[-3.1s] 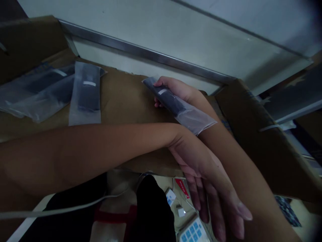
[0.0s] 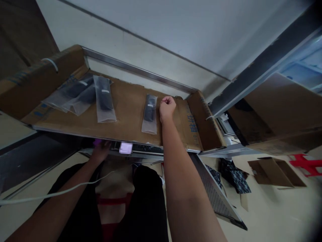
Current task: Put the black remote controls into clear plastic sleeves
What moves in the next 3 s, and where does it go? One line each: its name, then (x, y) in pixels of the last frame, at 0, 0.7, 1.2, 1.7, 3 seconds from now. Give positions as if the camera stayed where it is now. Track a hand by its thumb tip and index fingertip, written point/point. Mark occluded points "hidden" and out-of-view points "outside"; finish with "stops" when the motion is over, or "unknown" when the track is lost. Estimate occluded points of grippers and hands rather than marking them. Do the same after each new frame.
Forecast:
left hand: (110, 143)/(111, 143) (118, 151)/(123, 144) (118, 153)/(126, 145) (119, 152)/(125, 144) (120, 154)/(126, 146)

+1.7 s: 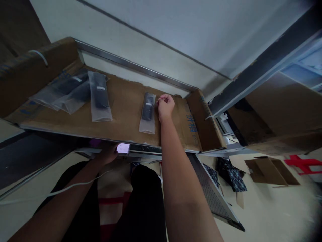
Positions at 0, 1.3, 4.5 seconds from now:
left hand: (116, 151)/(122, 142) (117, 153)/(124, 145) (111, 154)/(114, 153)
right hand: (160, 100)/(161, 98) (160, 101)/(160, 98) (159, 108)/(159, 106)

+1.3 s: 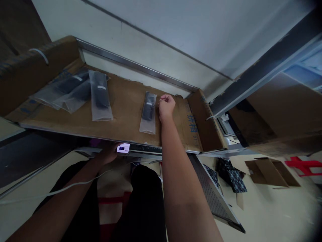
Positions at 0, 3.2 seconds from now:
left hand: (117, 152)/(124, 144) (112, 153)/(114, 153)
right hand: (161, 101)/(161, 98) (160, 108)/(160, 106)

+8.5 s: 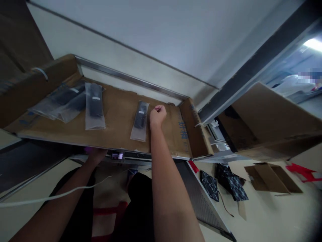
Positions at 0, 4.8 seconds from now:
right hand: (155, 112)/(155, 109) (120, 142)/(101, 132)

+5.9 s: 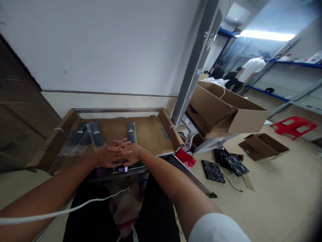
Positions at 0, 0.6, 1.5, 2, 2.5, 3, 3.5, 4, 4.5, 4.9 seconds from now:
left hand: (120, 163)/(131, 153) (119, 162)/(130, 150) (120, 161)/(129, 149) (120, 160)/(129, 149) (120, 161)/(130, 149) (121, 161)/(129, 143) (121, 160)/(126, 142) (116, 151)/(112, 140) (110, 144)/(106, 139) (110, 144)/(107, 139)
right hand: (122, 163)/(111, 161) (122, 162)/(111, 158) (121, 162)/(111, 157) (121, 161)/(110, 158) (121, 161)/(111, 157) (121, 161)/(110, 151) (121, 161)/(116, 144) (126, 147)/(130, 140) (131, 145)/(134, 140) (133, 146)/(133, 143)

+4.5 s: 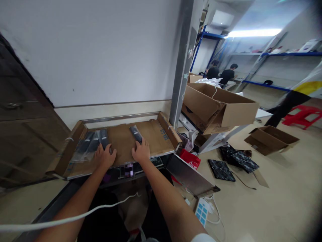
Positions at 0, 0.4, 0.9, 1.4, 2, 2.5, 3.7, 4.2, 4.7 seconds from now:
black remote in clear sleeve: (137, 136) (137, 136) (137, 138) (137, 138) (136, 136) (129, 135) (131, 148) stops
left hand: (115, 149)/(111, 145) (115, 148)/(112, 144) (99, 160)/(100, 157) (102, 170)/(104, 179) (127, 140)/(127, 144) (121, 134)/(124, 138) (117, 136)/(120, 144) stops
right hand: (134, 148)/(136, 143) (135, 148)/(135, 146) (145, 145)/(146, 145) (145, 159)/(142, 169) (136, 142)/(141, 139) (133, 136)/(133, 139) (126, 150)/(129, 150) stops

